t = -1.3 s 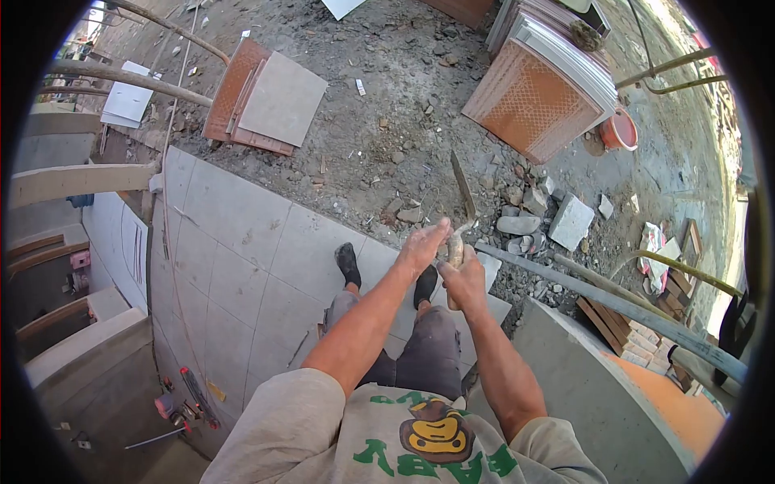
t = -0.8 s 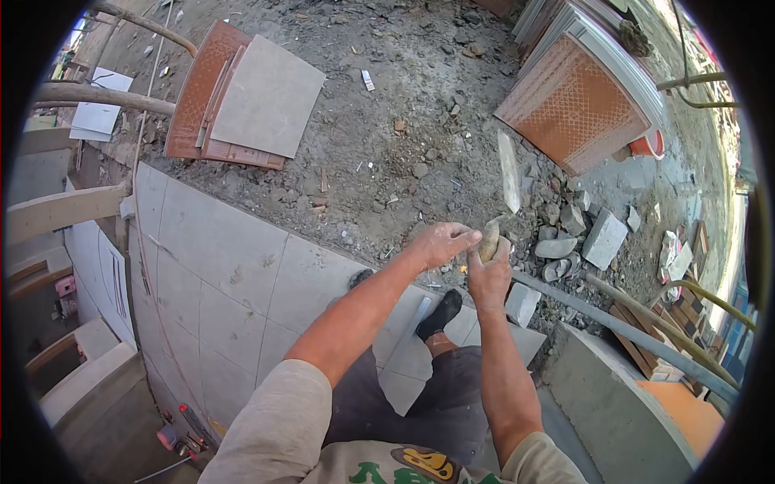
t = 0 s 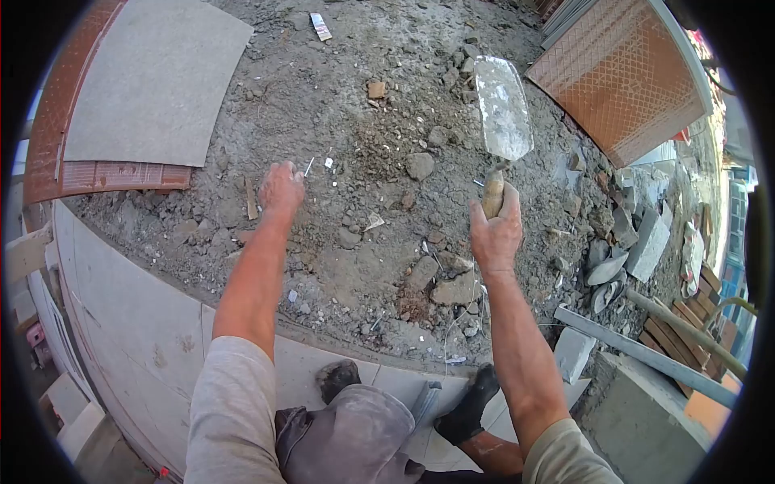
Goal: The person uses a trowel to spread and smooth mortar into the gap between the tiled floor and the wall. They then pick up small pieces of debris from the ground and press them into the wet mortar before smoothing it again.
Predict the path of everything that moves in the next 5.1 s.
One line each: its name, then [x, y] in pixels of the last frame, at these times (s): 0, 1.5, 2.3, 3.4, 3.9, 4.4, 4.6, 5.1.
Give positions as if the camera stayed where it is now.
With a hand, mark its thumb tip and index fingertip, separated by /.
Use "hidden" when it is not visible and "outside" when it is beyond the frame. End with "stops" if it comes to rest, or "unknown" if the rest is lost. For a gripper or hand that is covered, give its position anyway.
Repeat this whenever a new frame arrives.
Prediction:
trowel with wooden handle: [500, 151] [422, 238] stops
bunch of small metal nails: [308, 168] [311, 167] [355, 242] [339, 280] [355, 310] stops
left hand: [300, 176]/[293, 172] [308, 175]/[301, 171] [350, 255]/[356, 247] [338, 289]/[339, 282] [359, 316]/[361, 315] [363, 315]/[354, 317] [360, 317]/[356, 325] [356, 316]/[354, 316]
right hand: [475, 204]/[503, 184] [481, 190]/[482, 184] [386, 332]/[381, 324] [366, 320]/[371, 314] [365, 299]/[368, 302] [353, 303]/[360, 298] [356, 304]/[363, 302] [363, 310]/[369, 309]

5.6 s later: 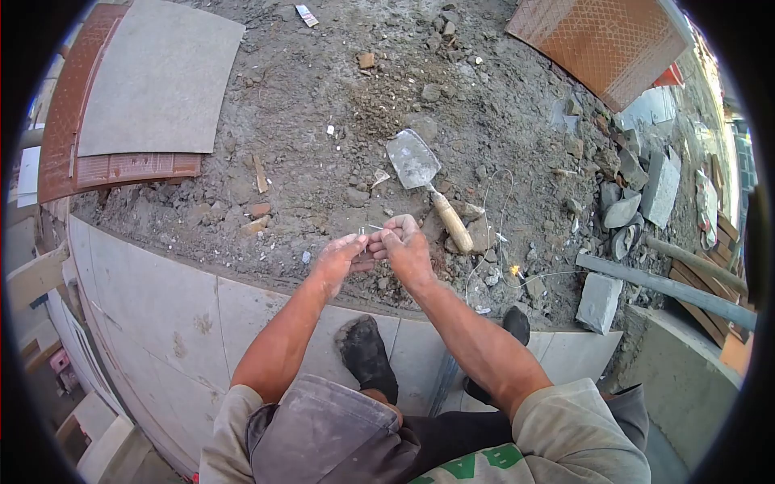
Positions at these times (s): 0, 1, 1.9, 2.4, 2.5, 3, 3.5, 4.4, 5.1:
trowel with wooden handle: [429, 186] [429, 186] [426, 186] [426, 161] [437, 160] [496, 249] [500, 191] stops
bunch of small metal nails: [369, 230] [384, 230] [360, 228] [351, 191] [348, 195] [381, 242] [353, 239] [370, 249] [370, 245]
left hand: [362, 236]/[374, 240] [361, 233]/[370, 240] [358, 228]/[366, 231] [353, 194]/[360, 199] [350, 195]/[357, 201] [381, 247]/[378, 241] [360, 241]/[361, 248] [380, 247]/[379, 258] [381, 247]/[379, 258]
right hand: [384, 230]/[384, 228] [393, 238]/[395, 237] [440, 219]/[452, 209] [417, 195]/[432, 184] [435, 196]/[449, 187] [513, 274]/[524, 261] [486, 222]/[500, 213] [445, 197]/[448, 197] [443, 197]/[445, 194]

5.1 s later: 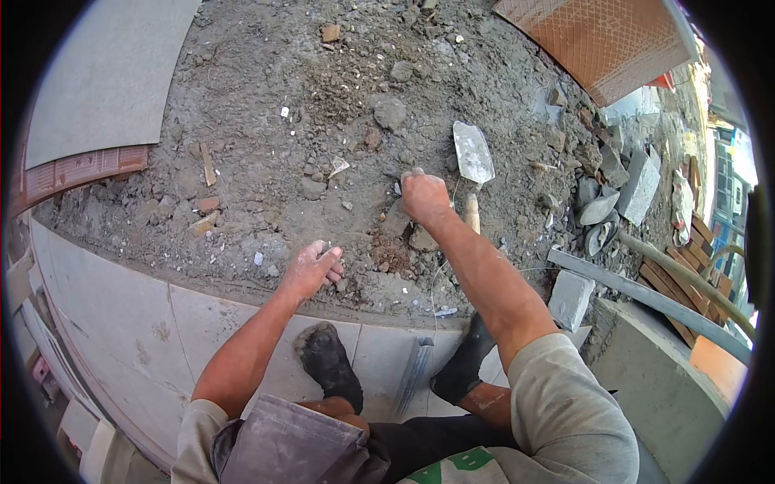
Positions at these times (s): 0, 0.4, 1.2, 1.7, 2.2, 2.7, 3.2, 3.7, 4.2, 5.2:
trowel with wooden handle: [475, 181] [475, 181] [475, 181] [475, 181] [559, 188] [612, 194] [612, 195] [523, 202] [134, 480] hidden
bunch of small metal nails: [327, 247] [324, 249] [334, 241] [333, 244] [336, 243] [327, 246] [340, 238] [313, 253] outside hidden
left hand: [338, 249]/[337, 259] [335, 248]/[335, 260] [338, 244]/[346, 243] [339, 247]/[345, 248] [346, 242]/[349, 252] [335, 244]/[338, 253] [347, 241]/[346, 253] [318, 252]/[317, 266] outside unknown
right hand: [409, 190]/[411, 185] [405, 192]/[406, 190] [344, 243]/[337, 251] [464, 217]/[482, 210] [536, 209]/[552, 211] [588, 193]/[593, 203] [588, 199]/[595, 205] [507, 204]/[505, 212] outside unknown

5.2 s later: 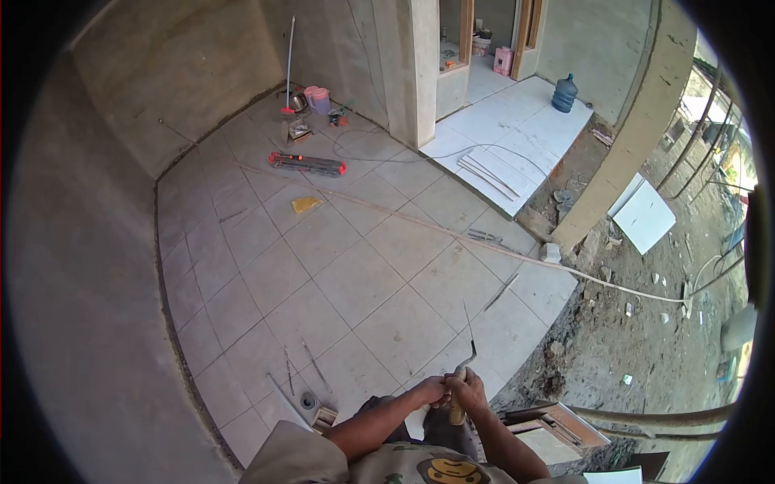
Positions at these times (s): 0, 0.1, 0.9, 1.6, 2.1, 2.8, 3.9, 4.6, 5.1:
trowel with wooden handle: [470, 357] [464, 345] [403, 159] [361, 93] [341, 68] [333, 77] [294, 79] [219, 118] [190, 130]
bunch of small metal nails: hidden hidden hidden hidden [324, 92] [326, 95] hidden [188, 160] hidden
left hand: [453, 384]/[453, 392] [449, 375]/[449, 384] [402, 198]/[405, 205] [357, 113]/[360, 117] [326, 89]/[328, 92] [327, 93]/[329, 95] [293, 94]/[293, 98] [190, 157]/[188, 162] [189, 154]/[191, 156]
right hand: [449, 380]/[450, 377] [444, 371]/[448, 369] [397, 179]/[401, 185] [363, 104]/[363, 107] [342, 76]/[344, 78] [333, 79]/[335, 80] [298, 82]/[300, 83] [225, 120]/[228, 121] [194, 133]/[198, 133]

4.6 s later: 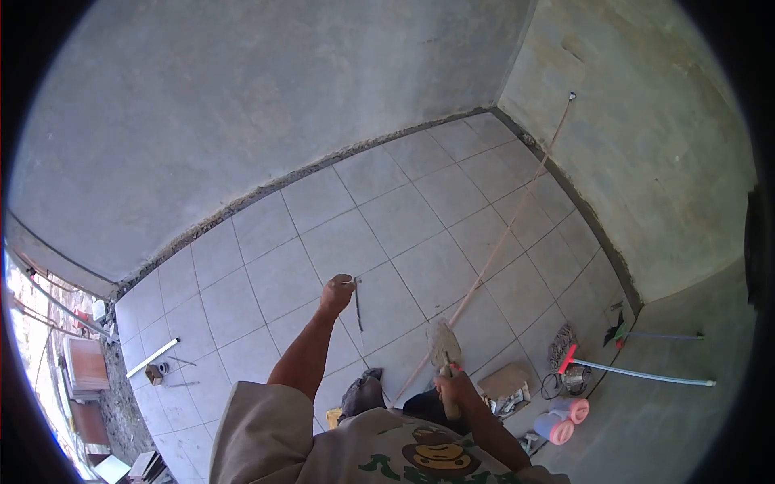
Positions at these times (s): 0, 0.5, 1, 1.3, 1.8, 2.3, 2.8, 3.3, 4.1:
trowel with wooden handle: [446, 364] [456, 255] [483, 167] [490, 157] [513, 125] [526, 90] [522, 91] [505, 96] [470, 111]
left hand: [352, 285]/[348, 279] [398, 256]/[397, 259] [421, 172]/[421, 178] [442, 131]/[441, 137] [470, 112]/[468, 118] [491, 93]/[490, 98] [495, 82]/[493, 86] [486, 84]/[484, 88] [469, 106]/[467, 109]
right hand: [435, 380]/[438, 381] [448, 265]/[449, 273] [477, 169]/[478, 175] [486, 156]/[486, 162] [509, 124]/[508, 129] [527, 91]/[523, 94] [521, 89]/[521, 95] [503, 95]/[504, 99] [471, 111]/[470, 115]

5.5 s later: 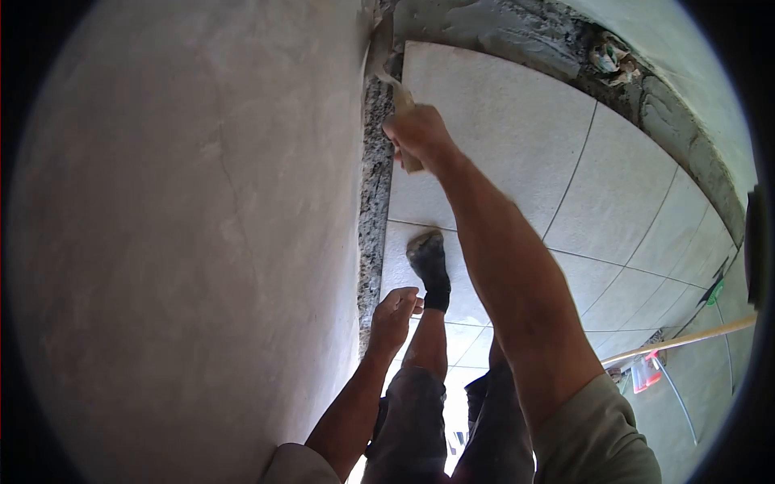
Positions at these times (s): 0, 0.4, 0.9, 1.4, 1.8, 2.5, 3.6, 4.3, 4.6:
trowel with wooden handle: [387, 80] [398, 162] [382, 253] [374, 265] [371, 235] [369, 307] [371, 336] [381, 352] [375, 372]
left hand: [413, 294]/[417, 292] [406, 308]/[411, 304] [381, 331]/[385, 331] [372, 332]/[377, 328] [360, 335]/[364, 329] [370, 378]/[373, 374] [362, 386]/[363, 379] [379, 404]/[381, 399] [372, 404]/[374, 399]
right hand: [387, 138]/[396, 146] [407, 215]/[417, 217] [403, 289]/[399, 265] [388, 299]/[394, 293] [375, 282]/[381, 283] [372, 335]/[379, 328] [379, 359]/[382, 353] [391, 367]/[395, 361] [387, 384]/[390, 375]

